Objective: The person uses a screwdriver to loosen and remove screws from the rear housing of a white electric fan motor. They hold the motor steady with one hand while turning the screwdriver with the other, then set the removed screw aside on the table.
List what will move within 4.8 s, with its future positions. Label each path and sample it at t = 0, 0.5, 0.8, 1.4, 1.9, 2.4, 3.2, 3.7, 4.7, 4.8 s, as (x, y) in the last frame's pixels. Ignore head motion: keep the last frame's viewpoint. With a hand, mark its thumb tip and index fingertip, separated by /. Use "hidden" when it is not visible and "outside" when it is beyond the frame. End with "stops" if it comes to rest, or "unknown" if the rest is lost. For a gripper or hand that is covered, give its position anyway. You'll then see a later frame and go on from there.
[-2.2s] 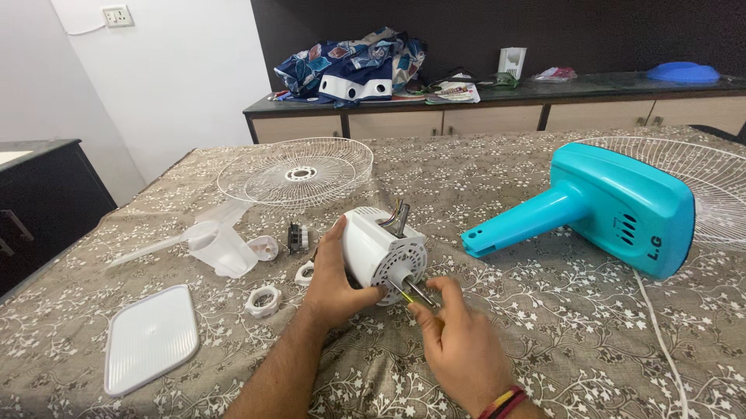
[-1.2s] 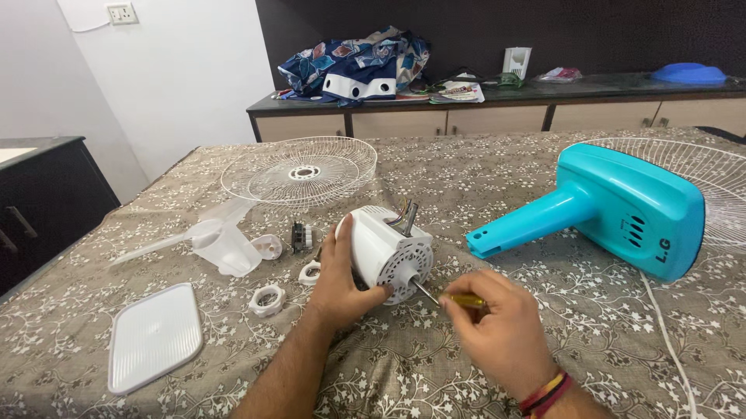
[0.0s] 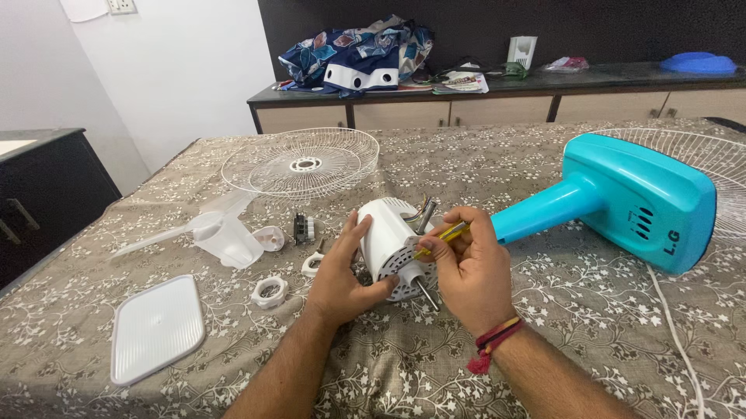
yellow-handled screwdriver: (438, 242) (441, 244) (442, 246) (430, 239) (430, 242) (436, 286) (428, 306) (428, 307) (429, 299) (424, 296)
right hand: (430, 238)/(445, 218) (434, 241)/(450, 223) (439, 239)/(455, 223) (426, 233)/(435, 223) (428, 232)/(438, 221) (432, 295)/(448, 289) (423, 310)/(434, 306) (423, 310)/(435, 307) (425, 305)/(434, 302) (424, 300)/(435, 310)

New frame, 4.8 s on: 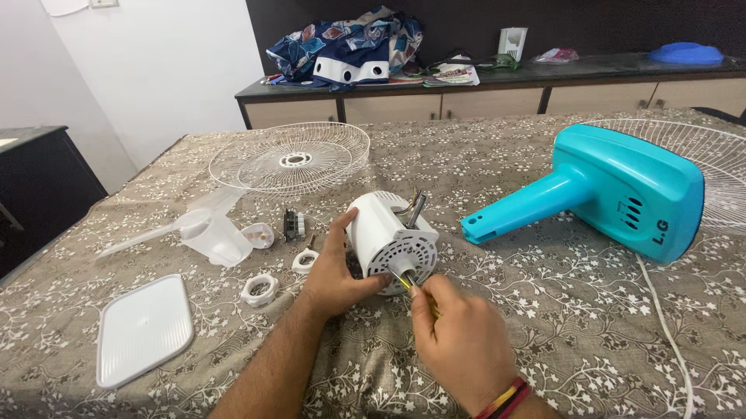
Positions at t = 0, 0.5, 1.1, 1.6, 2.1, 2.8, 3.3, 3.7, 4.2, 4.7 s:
white fan motor: (390, 237) (392, 237) (392, 236) (392, 237) (394, 234) (396, 233) (408, 233) (429, 226) (433, 226) (421, 227)
yellow-handled screwdriver: (415, 289) (419, 291) (423, 295) (426, 296) (427, 300) (422, 300) (435, 285) (466, 281) (495, 277) (469, 261)
left hand: (391, 281)/(355, 206) (388, 282)/(354, 211) (392, 278)/(352, 208) (379, 282)/(346, 225) (415, 286)/(414, 310) (407, 291)/(410, 303) (410, 278)/(415, 303) (401, 263)/(383, 240) (425, 266)/(399, 227) (410, 267)/(386, 228)
right hand: (415, 293)/(427, 303) (411, 293)/(418, 277) (417, 295)/(424, 289) (424, 306)/(430, 269) (419, 306)/(433, 267) (416, 315)/(419, 300) (436, 305)/(440, 296) (465, 292)/(468, 271) (484, 256)/(483, 262) (450, 268)/(438, 273)

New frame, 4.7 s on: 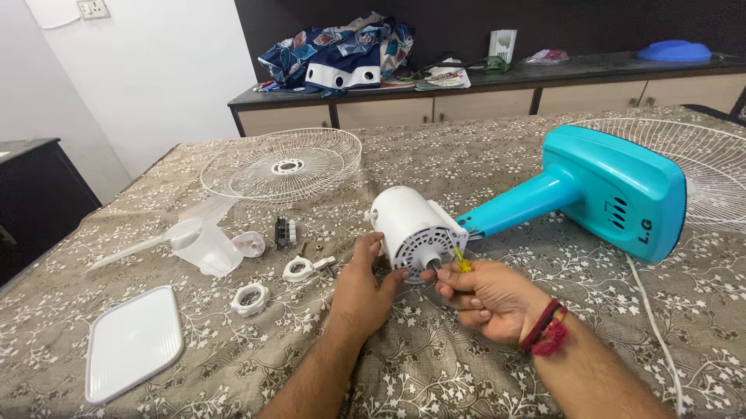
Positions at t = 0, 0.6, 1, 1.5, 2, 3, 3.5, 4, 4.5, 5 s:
white fan motor: (415, 230) (387, 227) (389, 227) (378, 234) (373, 234) (370, 235) (384, 237) (393, 237) (391, 227) (378, 225)
yellow-handled screwdriver: (463, 264) (443, 267) (444, 267) (441, 243) (419, 242) (411, 237) (484, 240) (468, 250) (455, 252) (416, 247)
left hand: (405, 272)/(380, 233) (386, 272)/(337, 215) (387, 274)/(356, 192) (373, 268)/(339, 205) (377, 271)/(340, 208) (381, 266)/(338, 208) (386, 265)/(347, 207) (407, 260)/(367, 217) (400, 262)/(379, 220) (367, 244)/(345, 227)
right hand: (444, 272)/(432, 277) (422, 285)/(415, 284) (421, 287)/(413, 290) (411, 264)/(421, 254) (397, 249)/(403, 241) (395, 247)/(404, 240) (456, 247)/(450, 248) (451, 257)/(443, 252) (441, 261)/(448, 268) (407, 254)/(401, 262)

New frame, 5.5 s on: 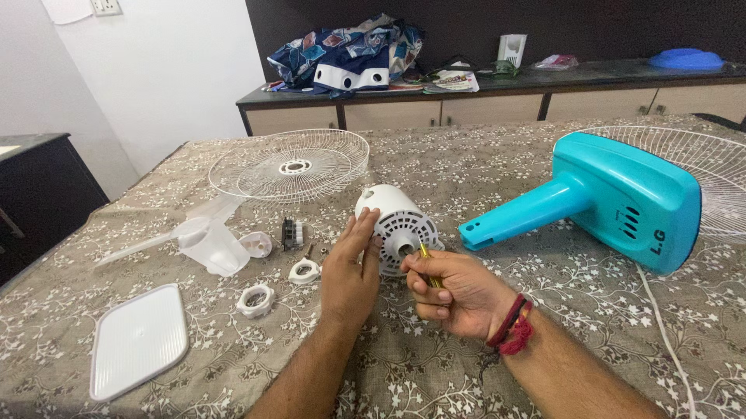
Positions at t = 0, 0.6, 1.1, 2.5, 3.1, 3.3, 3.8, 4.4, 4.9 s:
yellow-handled screwdriver: (427, 257) (439, 263) (442, 307) (481, 266) (400, 252) (399, 254) (397, 254) (402, 250) (404, 251)
left hand: (377, 239)/(377, 213) (386, 263)/(377, 238) stops
right hand: (416, 259)/(409, 266) (425, 273)/(430, 287) (431, 333)/(435, 323) (473, 279)/(476, 275) (399, 260)/(408, 248) (399, 259)/(408, 248) (398, 261)/(406, 248) (400, 258)/(414, 248) (399, 259)/(415, 249)

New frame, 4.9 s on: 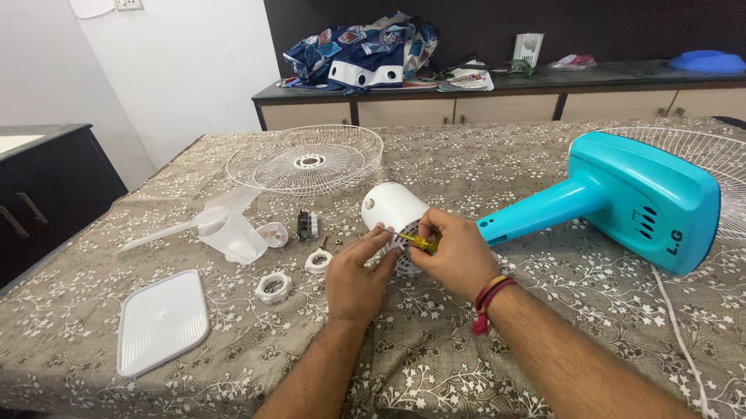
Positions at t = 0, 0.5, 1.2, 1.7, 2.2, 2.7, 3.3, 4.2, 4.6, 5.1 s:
yellow-handled screwdriver: (417, 242) (414, 244) (412, 243) (403, 248) (397, 246) (410, 245) (406, 247) (415, 235) (426, 243) (451, 242)
right hand: (412, 250)/(428, 241) (411, 251)/(422, 239) (411, 249)/(424, 242) (407, 254)/(411, 247) (411, 258)/(406, 244) (406, 253)/(409, 243) (408, 253)/(409, 245) (411, 247)/(416, 238) (414, 254)/(437, 249) (431, 256)/(432, 260)

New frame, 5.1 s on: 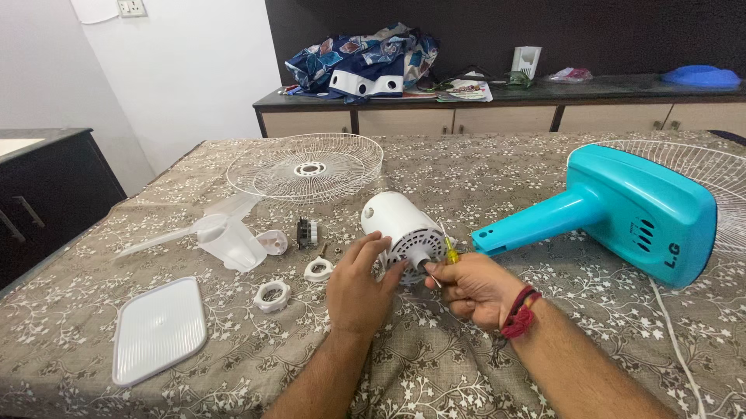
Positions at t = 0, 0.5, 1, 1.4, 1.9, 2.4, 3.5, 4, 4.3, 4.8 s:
white fan motor: (403, 233) (381, 221) (376, 254) (378, 255) (386, 258) (390, 256) stops
yellow-handled screwdriver: (451, 253) (426, 243) (421, 262) (413, 259) (420, 239) (439, 253) (416, 204) (403, 203) (399, 206) (396, 208)
left hand: (405, 264)/(388, 245) (387, 234)/(376, 202) (377, 258)/(383, 230) (375, 256)/(381, 226) (381, 250)/(391, 221) (384, 244)/(398, 218) (378, 246)/(407, 212) (380, 246)/(404, 210) stops
right hand: (431, 266)/(432, 270) (408, 257)/(402, 262) (401, 278)/(395, 284) (396, 273)/(399, 289) (413, 233)/(409, 247) (424, 254)/(419, 241) (397, 233)/(412, 224) (398, 236)/(415, 203) (399, 234)/(414, 196) (400, 234)/(414, 188)

